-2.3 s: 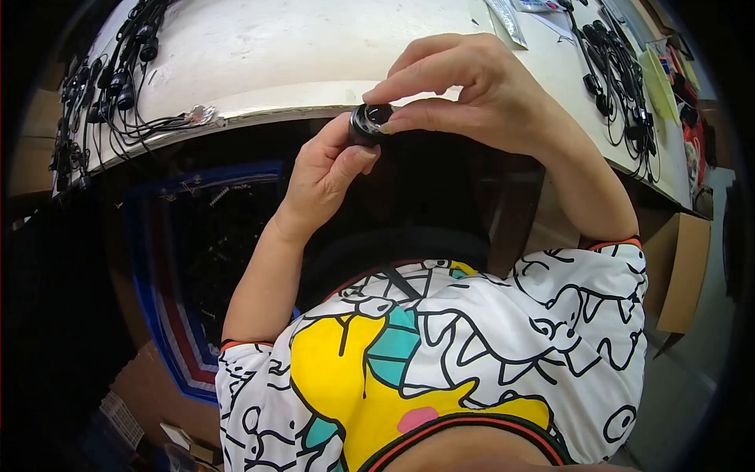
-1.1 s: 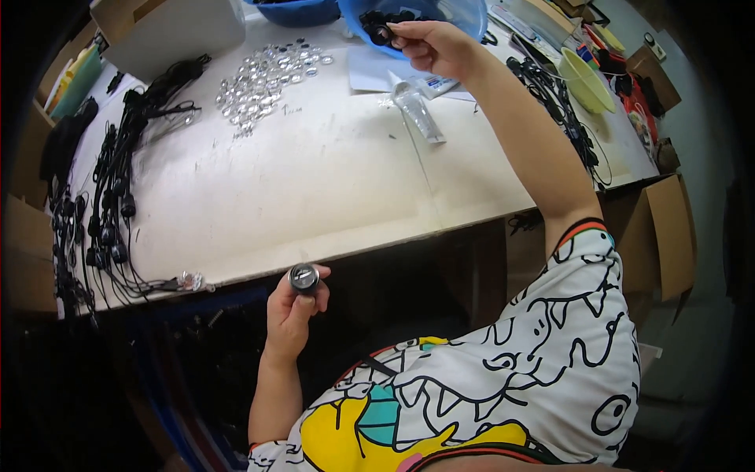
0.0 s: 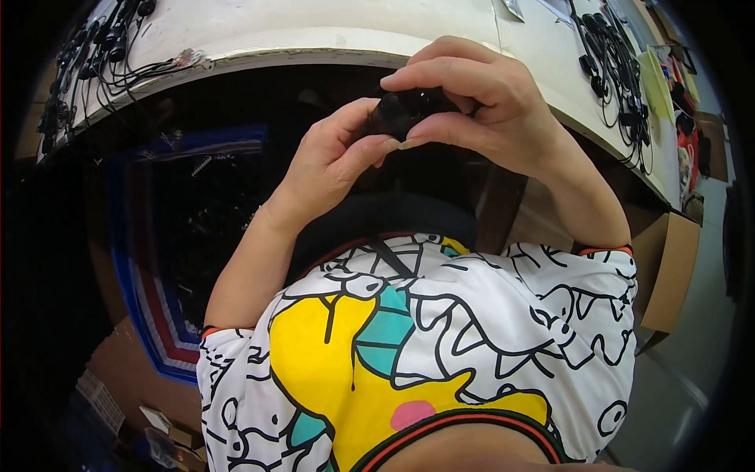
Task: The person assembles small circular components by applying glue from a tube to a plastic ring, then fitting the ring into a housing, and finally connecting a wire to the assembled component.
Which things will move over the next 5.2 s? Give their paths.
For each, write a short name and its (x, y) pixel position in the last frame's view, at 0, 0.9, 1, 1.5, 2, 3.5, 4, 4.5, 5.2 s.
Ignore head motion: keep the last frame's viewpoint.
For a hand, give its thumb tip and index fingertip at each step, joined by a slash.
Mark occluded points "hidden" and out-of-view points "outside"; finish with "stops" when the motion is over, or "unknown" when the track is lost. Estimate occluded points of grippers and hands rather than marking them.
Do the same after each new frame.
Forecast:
black gooseneck lamp with cable: (389, 116) (436, 171) (436, 170) (434, 176) (432, 183) (716, 204) hidden hidden hidden
black plastic ring cap: (422, 104) (454, 168) (453, 167) (458, 170) (459, 177) hidden hidden hidden hidden
left hand: (393, 142)/(398, 125) (434, 194)/(439, 168) (437, 194)/(442, 169) (438, 201)/(442, 177) (430, 207)/(435, 181) (509, 37)/(487, 13) (523, 77)/(525, 60) (511, 74)/(507, 56) unknown
right hand: (417, 134)/(403, 86) (465, 189)/(457, 149) (474, 180)/(460, 148) (465, 192)/(464, 151) (446, 214)/(466, 175) unknown

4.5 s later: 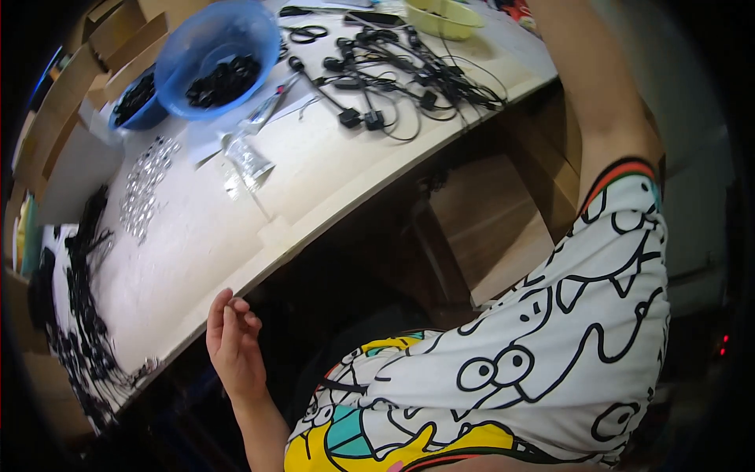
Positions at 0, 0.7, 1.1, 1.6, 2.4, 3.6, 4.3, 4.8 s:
black gooseneck lamp with wired LED: hidden (59, 342) (57, 349) (121, 388) (164, 420) (133, 421) (195, 415) (247, 377)
left hand: (233, 305)/(235, 284) (70, 341)/(66, 338) (57, 341)/(54, 341) (130, 380)/(117, 363) (153, 436)/(149, 408) outside/(113, 454) (212, 410)/(196, 387) (271, 367)/(255, 348)
right hand: outside (346, 103)/(340, 91) (231, 232)/(217, 228) (222, 326)/(215, 289) (265, 397)/(263, 388) (292, 354)/(288, 351) (233, 368)/(216, 363) (237, 367)/(234, 362)

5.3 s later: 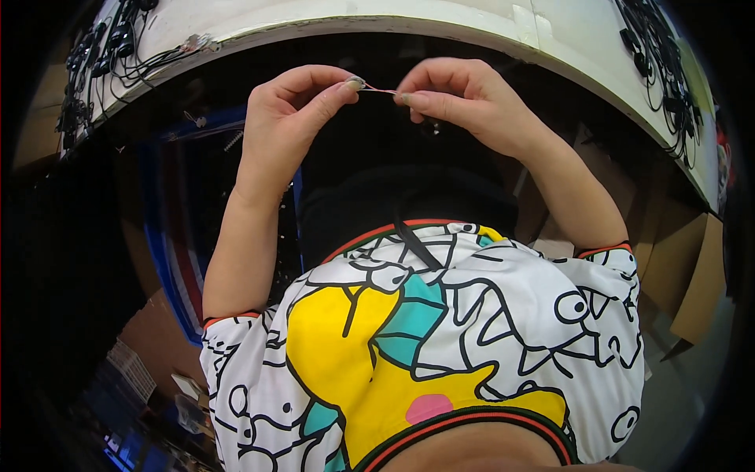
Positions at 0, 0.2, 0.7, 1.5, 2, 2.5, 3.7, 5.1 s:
black gooseneck lamp with wired LED: (432, 127) (434, 128) (442, 142) (426, 152) (420, 146) (414, 139) (409, 144) outside
left hand: (350, 87)/(354, 78) (359, 92)/(363, 88) (375, 126)/(373, 123) (365, 105)/(369, 102) (365, 110)/(372, 109) (356, 93)/(373, 94) (370, 106)/(377, 107) outside
right hand: (412, 106)/(405, 113) (399, 97)/(398, 102) (404, 114)/(404, 119) (408, 108)/(396, 107) (395, 109)/(385, 110) (406, 101)/(397, 102) (390, 104)/(383, 90) outside

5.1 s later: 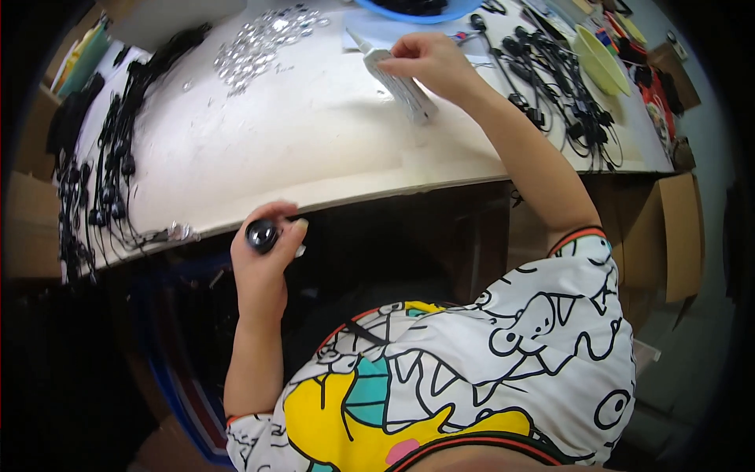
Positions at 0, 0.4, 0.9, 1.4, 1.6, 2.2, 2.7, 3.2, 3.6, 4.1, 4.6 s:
black gooseneck lamp with wired LED: (262, 235) (261, 266) (282, 301) (294, 308) (294, 307) (292, 293) (308, 284) (281, 279) (288, 287) (296, 295) (307, 298)
white glue tube: (399, 85) (318, 267) (323, 303) (332, 307) (333, 308) (326, 275) (328, 256) (327, 272) (330, 283) (336, 288) (341, 294)
left hand: (304, 229)/(293, 209) (301, 257)/(295, 237) (317, 299)/(309, 281) (325, 303)/(317, 294) (324, 305)/(316, 298) (330, 291)/(317, 264) (339, 282)/(332, 272) (318, 273)/(306, 245) (317, 278)/(307, 256) (326, 287)/(319, 268) (334, 290)/(328, 274)
right hand: (386, 65)/(395, 66) (317, 251)/(322, 248) (314, 298)/(327, 291) (324, 299)/(333, 296) (322, 299)/(333, 296) (318, 258)/(337, 259) (325, 277)/(322, 261) (325, 267)/(325, 267) (324, 268)/(324, 270) (327, 280)/(330, 273) (332, 285)/(336, 282)

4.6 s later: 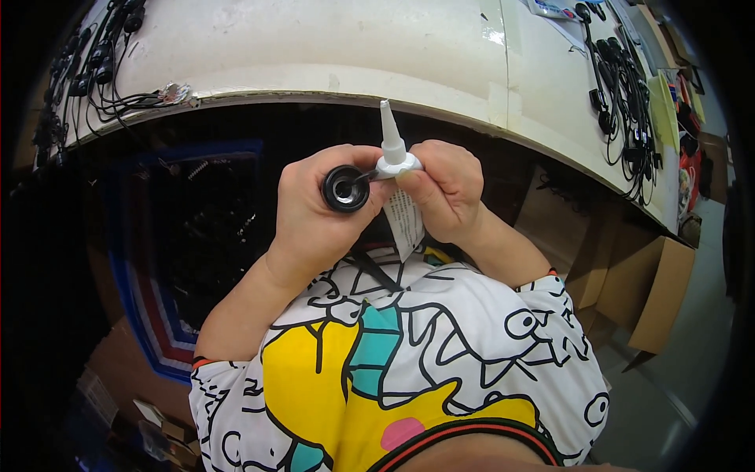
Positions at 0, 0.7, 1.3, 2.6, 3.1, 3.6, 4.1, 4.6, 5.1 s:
black gooseneck lamp with wired LED: (344, 189) (342, 185) (343, 162) (341, 160) (362, 100) (484, 79) (557, 89) (467, 101) (407, 115)
white glue tube: (400, 195) (398, 197) (477, 166) (441, 196) (466, 109) outside (503, 8) stops
left hand: (391, 187)/(387, 163) (388, 183)/(384, 164) (391, 181)/(386, 144) (372, 163)/(384, 137) (399, 127)/(391, 63) (543, 117)/(444, 31) (592, 132)/(529, 24) (464, 115)/(447, 84) (414, 136)/(390, 130)
right hand: (397, 177)/(396, 177) (389, 173)/(392, 179) (472, 126)/(471, 172) (415, 160)/(401, 176) (514, 10)/(493, 35) outside (395, 211)/(375, 158) (516, 184)/(503, 96) (421, 133)/(444, 108)

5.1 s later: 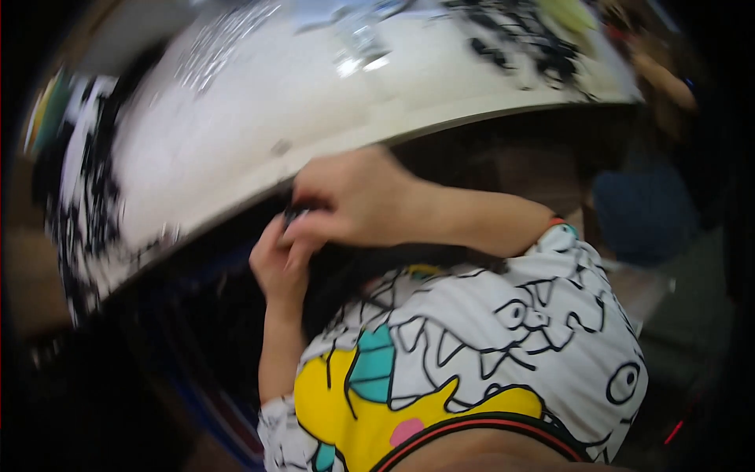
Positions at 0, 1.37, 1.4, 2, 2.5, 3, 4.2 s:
black gooseneck lamp with wired LED: (297, 216) (275, 233) (257, 261) (209, 258) (176, 264) (209, 234) (248, 194)
small clear lens: hidden hidden hidden hidden (201, 85) (218, 133) (248, 191)
left hand: (311, 224)/(303, 223) (278, 281)/(259, 228) (286, 278)/(263, 229) (229, 273)/(222, 223) (182, 287)/(199, 235) (213, 250)/(231, 217) (262, 205)/(268, 180)
right hand: (302, 230)/(312, 198) (325, 263)/(329, 259) (325, 262)/(330, 258) (214, 88)/(212, 81) (203, 84)/(210, 77) (220, 131)/(224, 119) outside

